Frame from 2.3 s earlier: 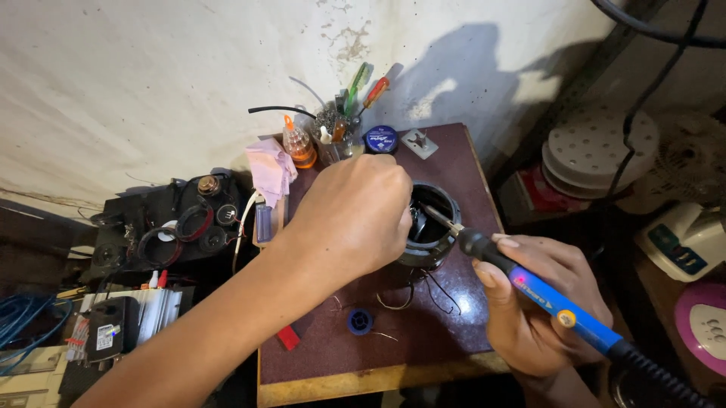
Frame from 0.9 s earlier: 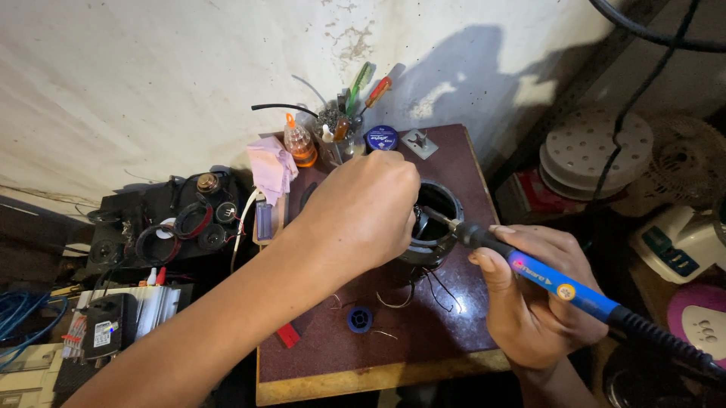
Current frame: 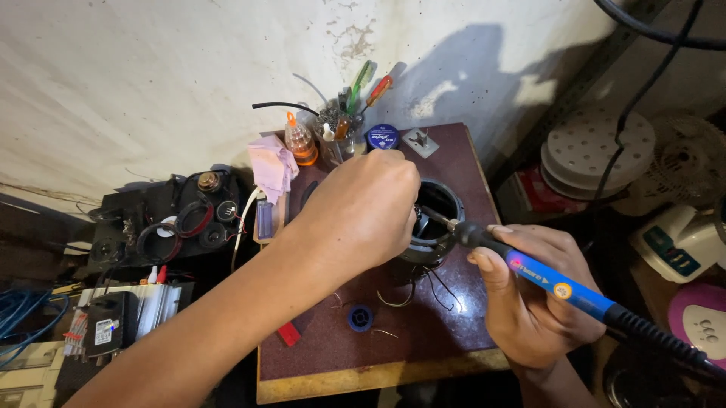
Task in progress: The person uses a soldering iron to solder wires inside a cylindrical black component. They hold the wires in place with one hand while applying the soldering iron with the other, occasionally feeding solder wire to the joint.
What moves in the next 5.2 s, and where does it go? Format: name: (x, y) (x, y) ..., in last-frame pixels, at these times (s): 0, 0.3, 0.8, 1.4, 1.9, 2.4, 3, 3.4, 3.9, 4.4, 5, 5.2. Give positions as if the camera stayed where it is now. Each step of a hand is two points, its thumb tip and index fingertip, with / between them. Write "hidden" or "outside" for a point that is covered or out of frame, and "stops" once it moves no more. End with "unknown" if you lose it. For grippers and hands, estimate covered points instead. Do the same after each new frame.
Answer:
right hand: (486, 248)/(559, 285) (488, 248)/(562, 286) (484, 249)/(558, 287) (484, 252)/(557, 288) (486, 252)/(555, 286) (480, 254)/(554, 291) (488, 251)/(549, 275) (492, 251)/(535, 276) (485, 254)/(553, 288) (484, 253)/(544, 280) (478, 252)/(508, 264) (479, 252)/(501, 256)

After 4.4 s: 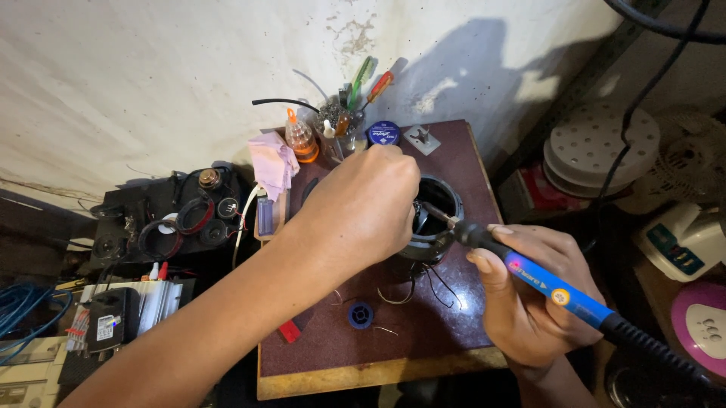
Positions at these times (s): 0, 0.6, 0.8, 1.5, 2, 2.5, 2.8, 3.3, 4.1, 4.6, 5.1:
blue soldering iron: (531, 273) (526, 270) (529, 272) (529, 272) (527, 272) (528, 272) (528, 272) (538, 278) (594, 300) (537, 271) (535, 270)
right hand: (484, 250)/(544, 277) (478, 249)/(508, 261) (479, 248)/(501, 253) (480, 249)/(499, 249) (480, 251)/(523, 266) (477, 249)/(500, 254) (478, 248)/(501, 255) (494, 253)/(527, 266) (544, 267)/(558, 261) (491, 246)/(530, 265) (484, 247)/(505, 254)

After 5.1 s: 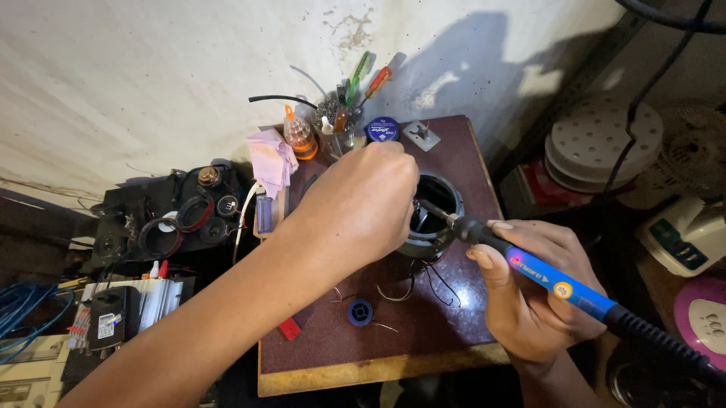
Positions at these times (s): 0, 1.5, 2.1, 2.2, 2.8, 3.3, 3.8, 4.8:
blue soldering iron: (533, 267) (536, 270) (629, 307) (655, 303) (633, 264) (629, 263) (635, 265) (658, 259)
left hand: (393, 197)/(383, 210) (394, 198)/(384, 205) (389, 196)/(378, 215) (394, 197)/(379, 212) (388, 193)/(379, 206) (391, 194)/(381, 207) (395, 192)/(377, 213) (386, 198)/(387, 193)
right hand: (482, 244)/(503, 251) (486, 245)/(504, 251) (579, 272)/(601, 266) (614, 271)/(630, 263) (591, 229)/(589, 227) (587, 232)/(598, 225) (591, 228)/(601, 224) (616, 244)/(615, 213)

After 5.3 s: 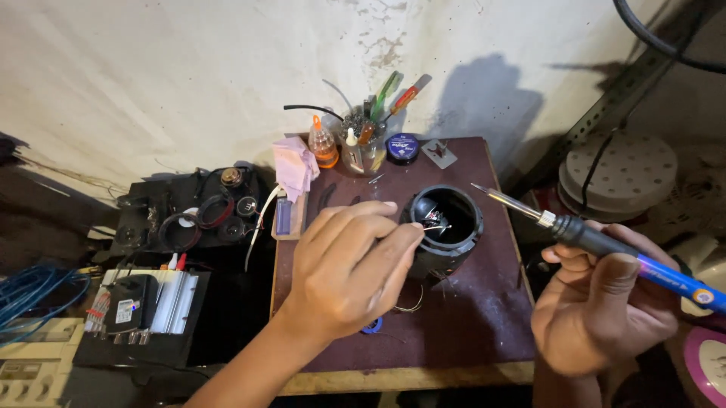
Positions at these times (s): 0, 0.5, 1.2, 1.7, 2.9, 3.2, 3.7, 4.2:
blue soldering iron: (653, 270) (634, 261) (570, 212) (592, 224) (550, 343) (563, 335) (564, 338) (556, 332)
blue spool of solder wire: (372, 325) (372, 325) (372, 325) (368, 321) (429, 314) (440, 319) (441, 321) (412, 342)
thin red and white wires: (433, 226) (405, 215) stops
left hand: (414, 229)/(415, 231) (375, 215)/(375, 202) (296, 243)/(295, 218) (369, 343)/(366, 326) (449, 335)/(440, 337) (464, 336)/(454, 343) (473, 336)/(446, 346) (420, 330)/(398, 332)
right hand: (623, 252)/(615, 229) (609, 243)/(607, 224) (598, 258)/(577, 253) (616, 250)/(598, 251) (542, 379)/(533, 348) (511, 344)/(547, 332) (513, 336)/(549, 338) (506, 328)/(531, 327)

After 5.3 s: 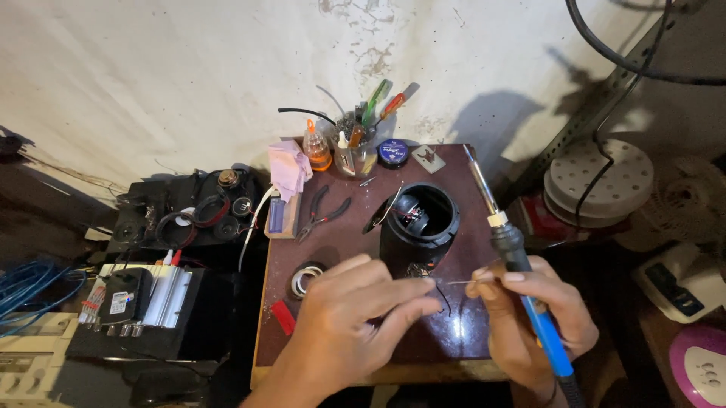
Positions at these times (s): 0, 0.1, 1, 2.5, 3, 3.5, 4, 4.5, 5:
blue soldering iron: (529, 292) (536, 287) (655, 244) (530, 265) (524, 264) (513, 264) (507, 264) stops
thin red and white wires: (388, 207) (388, 207) (402, 213) (412, 212) stops
left hand: (438, 303)/(432, 287) (432, 278)/(427, 261) (381, 190)/(378, 201) (393, 198)/(383, 202) stops
right hand: (482, 284)/(507, 280) (491, 279)/(520, 278) (650, 247)/(640, 226) (490, 249)/(500, 236) (483, 253)/(495, 233) (474, 250)/(488, 234) (469, 249)/(479, 234) stops

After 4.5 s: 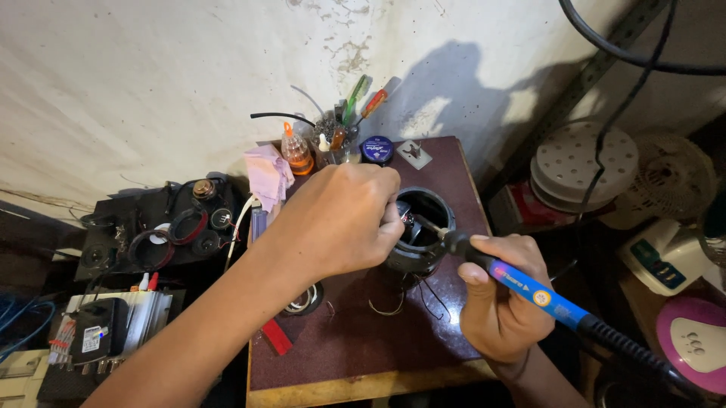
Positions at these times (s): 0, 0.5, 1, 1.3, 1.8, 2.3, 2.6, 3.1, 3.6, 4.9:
blue soldering iron: (509, 277) (508, 278) (507, 278) (518, 281) (593, 311) (545, 263) (539, 274) (530, 287) stops
blue spool of solder wire: hidden hidden hidden hidden hidden (313, 305) (315, 329) stops
thin red and white wires: (406, 219) (405, 218) (405, 218) (405, 217) (380, 217) stops
left hand: (384, 209)/(374, 215) (384, 208)/(375, 215) (383, 208)/(375, 216) (384, 208)/(374, 218) (369, 190)/(373, 198) (352, 267)/(353, 253) (363, 283)/(361, 276) stops
right hand: (469, 262)/(478, 244) (468, 264)/(476, 245) (466, 267)/(475, 245) (477, 265)/(486, 245) (546, 292)/(564, 270) (560, 267)/(537, 247) (553, 283)/(534, 255) (540, 303)/(523, 268) stops

